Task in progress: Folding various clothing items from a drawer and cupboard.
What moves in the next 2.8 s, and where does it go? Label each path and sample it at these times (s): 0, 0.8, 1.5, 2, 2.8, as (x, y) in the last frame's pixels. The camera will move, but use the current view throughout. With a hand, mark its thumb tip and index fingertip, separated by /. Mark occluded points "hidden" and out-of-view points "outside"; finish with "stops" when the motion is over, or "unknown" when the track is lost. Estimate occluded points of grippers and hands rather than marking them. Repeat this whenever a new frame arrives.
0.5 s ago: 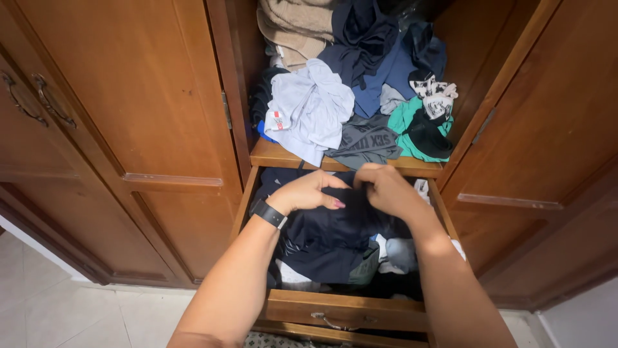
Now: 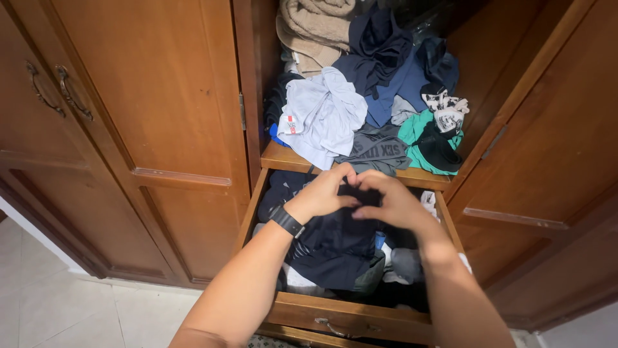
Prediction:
left hand: (357, 203)/(354, 183) (337, 205)/(331, 178) (344, 202)/(348, 178) (343, 206)/(353, 186) (326, 178)/(343, 181)
right hand: (357, 216)/(363, 195) (372, 200)/(387, 196) (361, 207)/(368, 193) (359, 214)/(364, 188) (358, 222)/(348, 211)

